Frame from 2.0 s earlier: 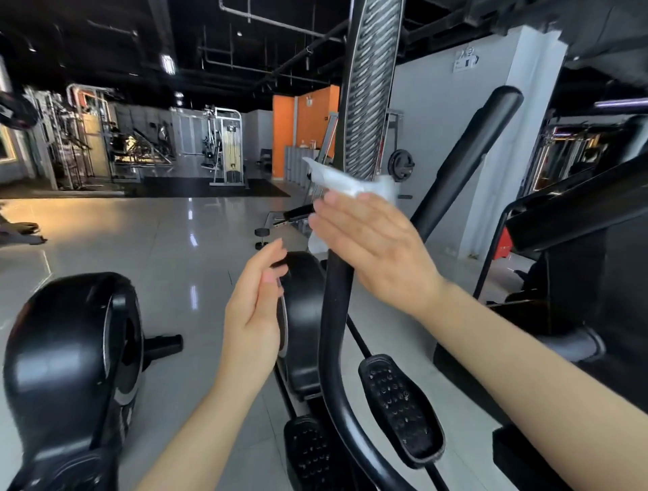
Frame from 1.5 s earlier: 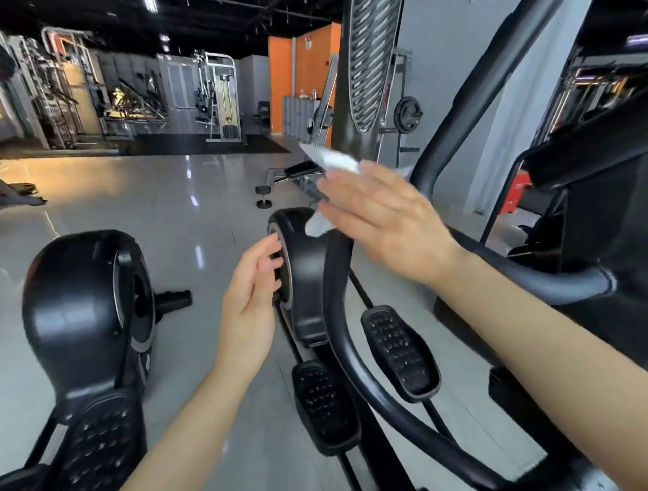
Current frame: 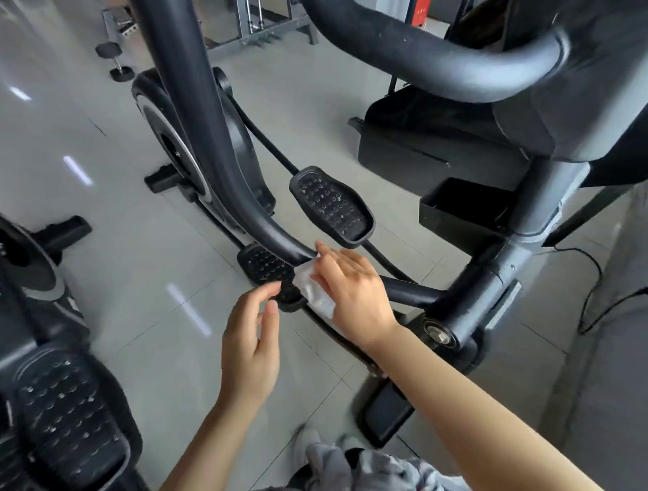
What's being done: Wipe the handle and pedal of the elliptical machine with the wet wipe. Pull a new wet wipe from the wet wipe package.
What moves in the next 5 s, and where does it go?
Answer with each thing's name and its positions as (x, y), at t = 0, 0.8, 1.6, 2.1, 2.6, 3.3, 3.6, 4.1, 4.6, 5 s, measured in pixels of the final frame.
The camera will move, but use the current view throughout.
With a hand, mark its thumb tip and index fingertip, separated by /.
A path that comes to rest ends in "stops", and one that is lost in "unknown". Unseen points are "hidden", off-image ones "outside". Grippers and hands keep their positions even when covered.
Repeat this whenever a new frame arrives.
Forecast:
white wet wipe: (313, 286) (310, 300) (407, 320) (436, 296) (426, 300) outside outside hidden hidden hidden
left hand: (268, 301)/(280, 283) (287, 313)/(301, 296) (345, 302)/(353, 273) (348, 304)/(355, 274) (351, 300)/(357, 276) outside outside unknown
right hand: (317, 273)/(320, 272) (317, 274)/(328, 279) (432, 300)/(423, 289) (443, 279)/(436, 271) (441, 305)/(431, 308) outside outside unknown

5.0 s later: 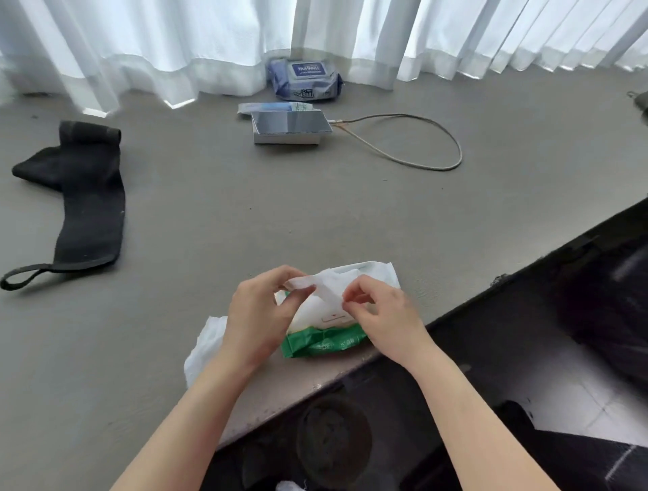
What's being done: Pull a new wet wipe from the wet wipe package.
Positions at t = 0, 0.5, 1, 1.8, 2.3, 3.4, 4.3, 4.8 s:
white wet wipe: (326, 289) (398, 241) outside hidden outside outside outside hidden
left hand: (311, 285)/(315, 287) (437, 196)/(456, 203) outside outside outside outside outside unknown
right hand: (344, 303)/(343, 305) (433, 229)/(462, 174) outside unknown

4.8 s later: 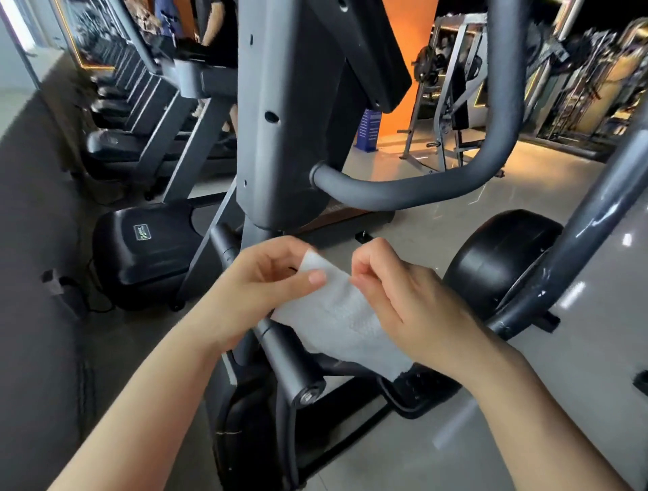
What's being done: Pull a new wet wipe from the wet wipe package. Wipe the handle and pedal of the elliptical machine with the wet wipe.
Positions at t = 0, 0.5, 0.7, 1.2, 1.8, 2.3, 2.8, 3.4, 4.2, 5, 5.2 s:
white wet wipe: (339, 319) (323, 287) (346, 286) (381, 278) (402, 287) (422, 194) (403, 97) outside (438, 47) (495, 112) (476, 156)
left hand: (327, 277)/(326, 271) (339, 236)/(339, 244) (339, 202)/(330, 210) (355, 268)/(359, 251) (389, 259)/(386, 253) (424, 187)/(407, 191) (401, 84)/(385, 87) (334, 93)/(342, 42) (332, 89)/(340, 65) (336, 87)/(337, 72) (335, 94)/(336, 81)
right hand: (352, 276)/(361, 279) (331, 320)/(337, 273) (334, 265)/(344, 276) (382, 238)/(376, 246) (430, 267)/(428, 272) (430, 191)/(415, 174) (426, 84)/(397, 86) outside (460, 34)/(425, 38) (501, 154)/(493, 109) (474, 179)/(468, 157)

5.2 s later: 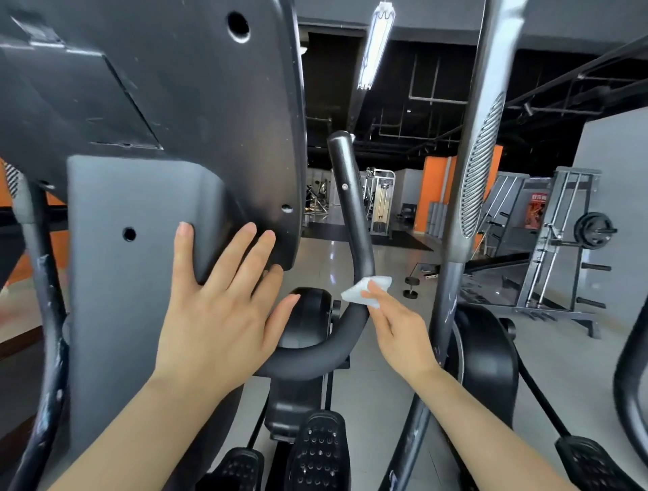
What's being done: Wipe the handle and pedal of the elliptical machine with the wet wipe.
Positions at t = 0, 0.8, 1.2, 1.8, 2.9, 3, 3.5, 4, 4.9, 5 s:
white wet wipe: (366, 291) (354, 271) (316, 334) (342, 175) (377, 280) (376, 300) (306, 344) (270, 364) (268, 375) (290, 381)
left hand: (282, 283)/(257, 265) (256, 334)/(237, 313) (255, 333)/(238, 314) (254, 334)/(237, 316) (253, 331)/(236, 323) (254, 329)/(237, 324) (195, 323)/(201, 282) (189, 320)/(198, 278) (189, 343)/(200, 296) (187, 366)/(197, 316)
right hand: (373, 308)/(359, 292) (355, 287)/(350, 286) (320, 338)/(328, 367) (357, 190)/(346, 189) (387, 281)/(373, 272) (381, 300)/(368, 285) (323, 346)/(295, 341) (307, 361)/(277, 348) (277, 398)/(265, 395) (309, 393)/(298, 396)

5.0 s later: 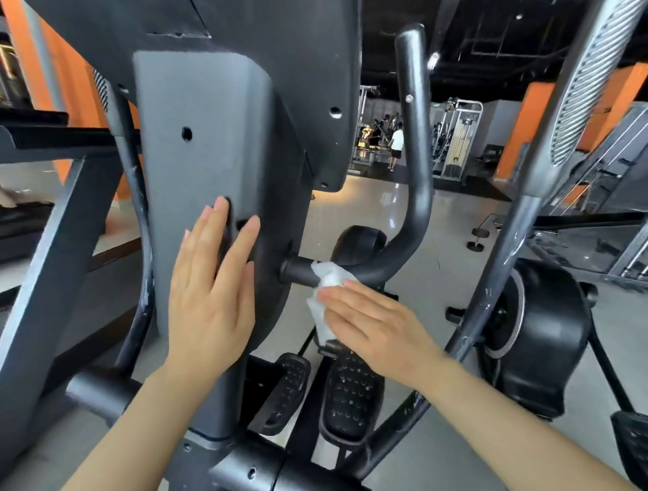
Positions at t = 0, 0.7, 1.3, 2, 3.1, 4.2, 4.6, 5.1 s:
white wet wipe: (329, 291) (471, 321) (507, 287) outside outside (549, 76) outside (582, 83)
left hand: (238, 259)/(246, 216) (466, 294)/(459, 284) (490, 249)/(512, 237) (644, 9)/outside (484, 14)/outside (489, 12)/outside (490, 23)/outside (533, 60)/(541, 20)
right hand: (346, 303)/(336, 305) (501, 289)/(462, 289) (518, 269)/(489, 253) outside outside (562, 95)/(548, 123) (603, 22)/(583, 8) (590, 107)/(549, 105)

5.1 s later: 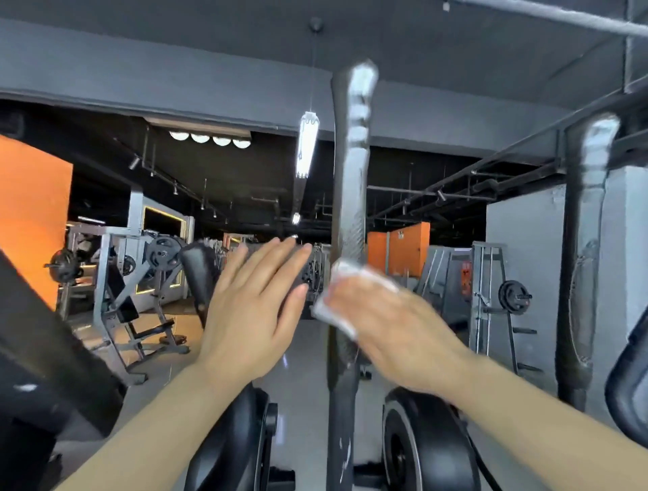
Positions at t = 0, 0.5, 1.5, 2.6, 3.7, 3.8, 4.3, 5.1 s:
white wet wipe: (346, 292) (376, 78) (384, 167) (362, 183) (357, 386) (370, 377) (361, 394) outside
left hand: (299, 279)/(303, 245) (371, 186)/(364, 148) (377, 194)/(369, 179) (330, 285)/(322, 275) (346, 350)/(345, 327) (355, 351)/(344, 326) (343, 397)/(334, 358) outside
right hand: (357, 312)/(329, 308) (369, 106)/(358, 69) (385, 180)/(369, 167) (353, 216)/(340, 186) (366, 414)/(347, 381) (379, 391)/(359, 362) (374, 416)/(355, 385) outside

